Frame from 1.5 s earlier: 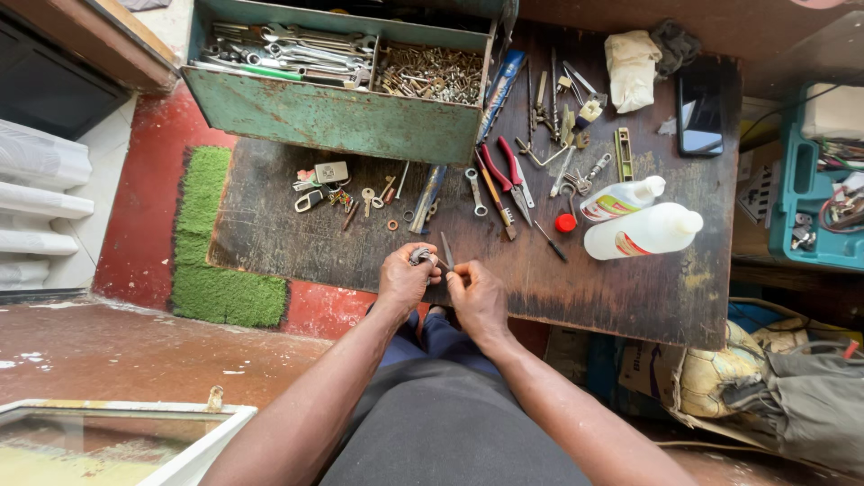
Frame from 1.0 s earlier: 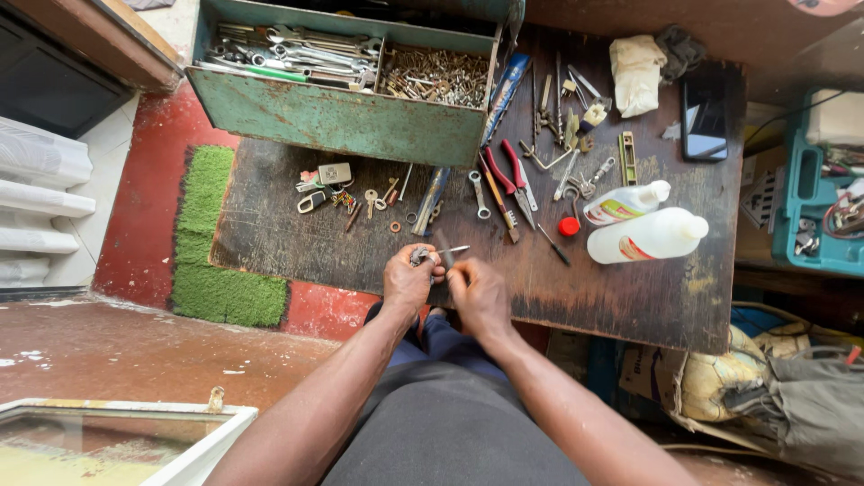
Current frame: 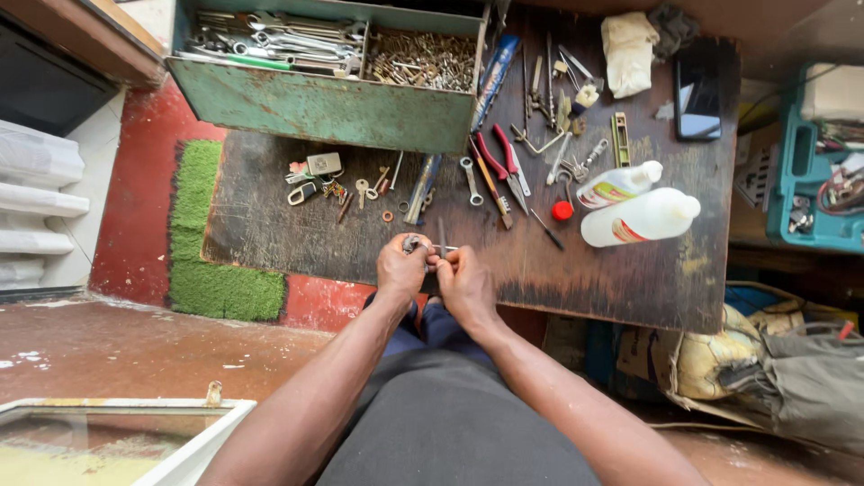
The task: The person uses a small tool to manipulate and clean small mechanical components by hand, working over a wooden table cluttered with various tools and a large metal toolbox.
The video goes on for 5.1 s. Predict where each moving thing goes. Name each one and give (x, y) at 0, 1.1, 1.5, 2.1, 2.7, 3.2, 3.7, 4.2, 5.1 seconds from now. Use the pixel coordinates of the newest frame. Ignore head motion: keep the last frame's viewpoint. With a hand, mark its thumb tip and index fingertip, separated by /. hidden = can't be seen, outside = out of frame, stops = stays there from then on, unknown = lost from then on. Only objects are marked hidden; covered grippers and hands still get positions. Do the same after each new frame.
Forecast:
green-handled metal file: (443, 243) (433, 258) (442, 250) (435, 261) (437, 261) (436, 268) (434, 259) stops
right hand: (442, 262)/(450, 262) (436, 276)/(442, 274) (443, 268)/(449, 264) (438, 280)/(445, 277) (441, 275)/(449, 271) (439, 286)/(447, 281) (439, 276)/(445, 275) (442, 268)/(446, 266) (442, 269)/(447, 267)

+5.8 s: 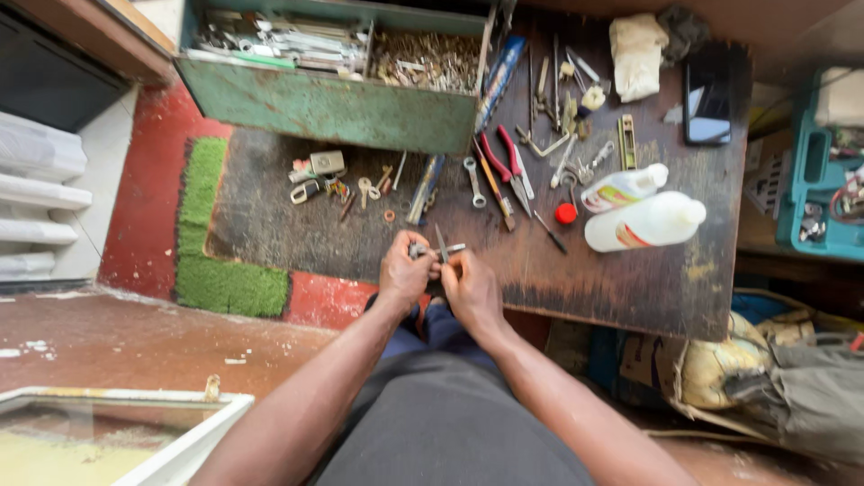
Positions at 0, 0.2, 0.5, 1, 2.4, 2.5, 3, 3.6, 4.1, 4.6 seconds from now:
green-handled metal file: (443, 248) (442, 259) (437, 253) (438, 257) (438, 256) (447, 241) (443, 237) (446, 229) (437, 256) (439, 245)
right hand: (446, 265)/(451, 264) (445, 276)/(453, 272) (441, 271)/(449, 269) (441, 276)/(447, 270) (442, 275)/(448, 270) (450, 260)/(457, 259) (450, 252)/(455, 251) (452, 247)/(457, 244) (441, 272)/(446, 269) (445, 265)/(450, 262)

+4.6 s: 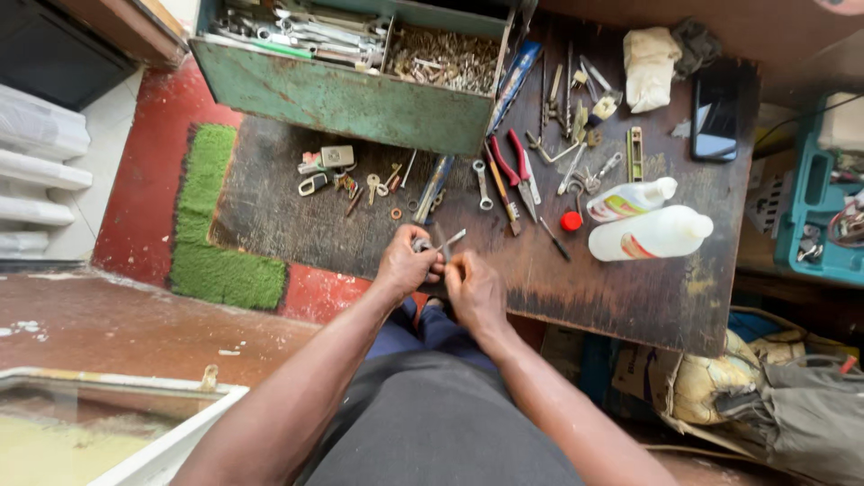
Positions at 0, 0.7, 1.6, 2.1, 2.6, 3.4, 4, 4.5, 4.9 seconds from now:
green-handled metal file: (444, 247) (445, 260) (449, 241) (451, 254) (444, 255) (445, 253) (447, 243) (455, 244) (462, 236)
right hand: (450, 267)/(455, 264) (450, 278)/(456, 275) (455, 256)/(460, 254) (455, 267)/(461, 264) (449, 273)/(455, 269) (448, 271)/(455, 268) (450, 259)/(454, 258) (457, 261)/(461, 263) (463, 255)/(470, 254)

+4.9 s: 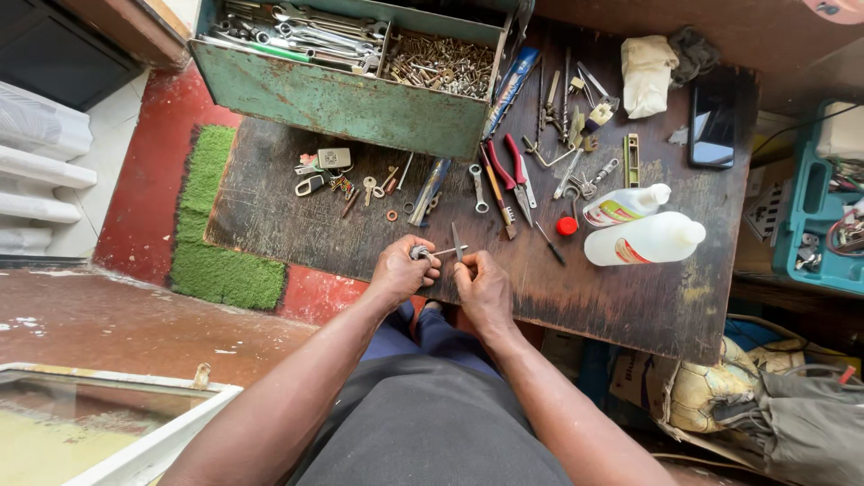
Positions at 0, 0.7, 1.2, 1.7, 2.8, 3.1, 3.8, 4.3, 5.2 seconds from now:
green-handled metal file: (458, 246) (453, 247) (451, 252) (457, 250) (436, 258) (443, 246) (435, 254) (436, 248) (447, 250)
right hand: (458, 265)/(465, 263) (455, 263)/(462, 263) (451, 272)/(457, 271) (458, 269)/(466, 268) (440, 277)/(447, 274) (446, 265)/(454, 262) (437, 271)/(445, 269) (439, 267)/(447, 266) (445, 266)/(453, 266)

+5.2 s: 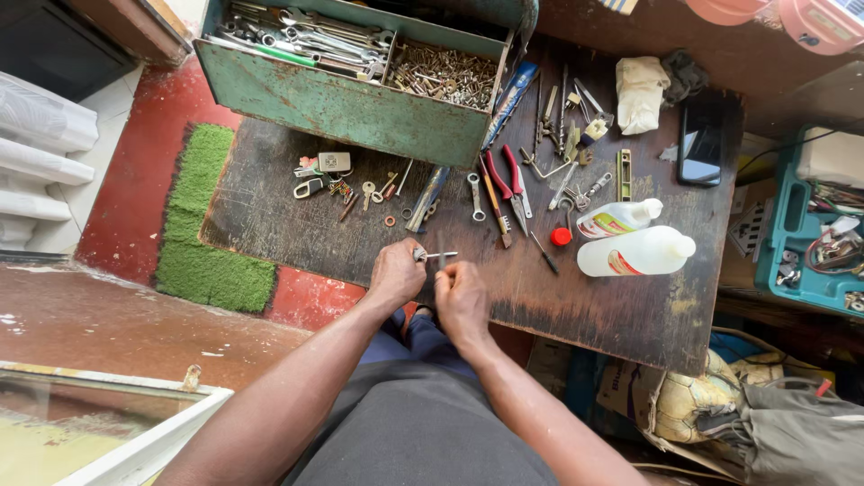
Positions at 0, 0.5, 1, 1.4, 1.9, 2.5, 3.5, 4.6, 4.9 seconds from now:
green-handled metal file: (441, 257) (430, 254) (463, 236) (466, 244) (470, 254) (475, 266) stops
thin metal pin: (441, 254) (439, 262) (436, 243) (436, 215) (432, 192) (428, 165) (350, 110) hidden hidden
small grey rag: (419, 254) (419, 256) (405, 246) (408, 234) (425, 181) (418, 161) (316, 106) (284, 125) (289, 129)
left hand: (418, 259)/(420, 254) (418, 264)/(422, 256) (414, 253)/(418, 247) (393, 215)/(400, 196) (427, 183)/(440, 191) (427, 168)/(418, 171) (334, 88)/(330, 110) (285, 128)/(293, 128) (287, 131)/(296, 129)
right hand: (441, 273)/(448, 272) (429, 279)/(438, 277) (462, 250)/(473, 242) (450, 231)/(451, 225) (420, 213)/(418, 211) (436, 159)/(430, 163) (366, 103)/(363, 110) (273, 60)/(290, 64) (270, 57)/(286, 62)

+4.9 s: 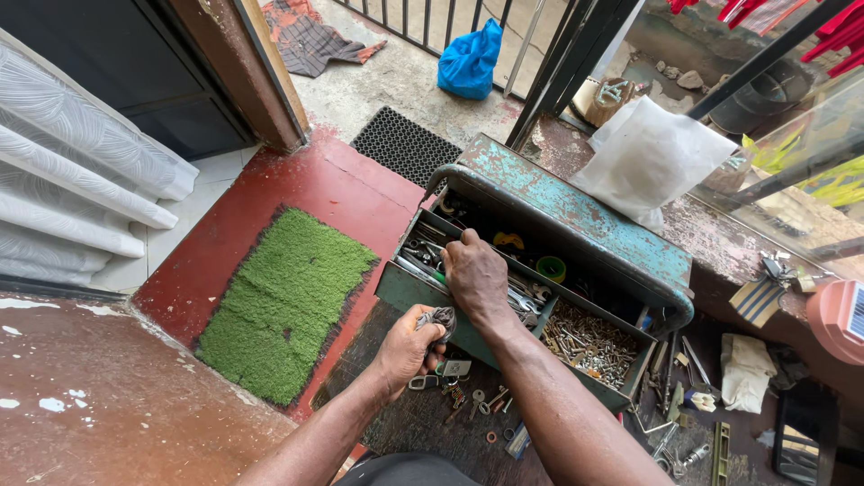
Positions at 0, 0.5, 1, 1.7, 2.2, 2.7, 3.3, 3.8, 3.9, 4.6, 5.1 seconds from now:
thin metal pin: (522, 382) (522, 382) (522, 382) (522, 382) (522, 382) (516, 392) (548, 393) (539, 391) (547, 406) (490, 298) (454, 229)
small grey rag: (439, 323) (439, 325) (439, 322) (500, 371) (489, 384) (478, 382) (548, 414) (538, 378) (533, 369) (458, 344) (448, 342)
left hand: (439, 328)/(443, 322) (442, 331)/(446, 325) (441, 328)/(446, 321) (499, 367)/(503, 369) (495, 385)/(487, 378) (486, 378)/(474, 367) (544, 407)/(555, 408) (531, 370)/(537, 369) (525, 366)/(533, 368) (453, 317)/(461, 319) (443, 321)/(452, 323)
right hand: (441, 252)/(451, 257) (431, 250)/(444, 259) (449, 242)/(454, 241) (534, 411)/(537, 409) (514, 388)/(519, 392) (503, 410)/(510, 409) (549, 417)/(539, 417) (538, 416)/(540, 424) (542, 415)/(544, 422) (446, 250)/(451, 250) (453, 246)/(456, 245)

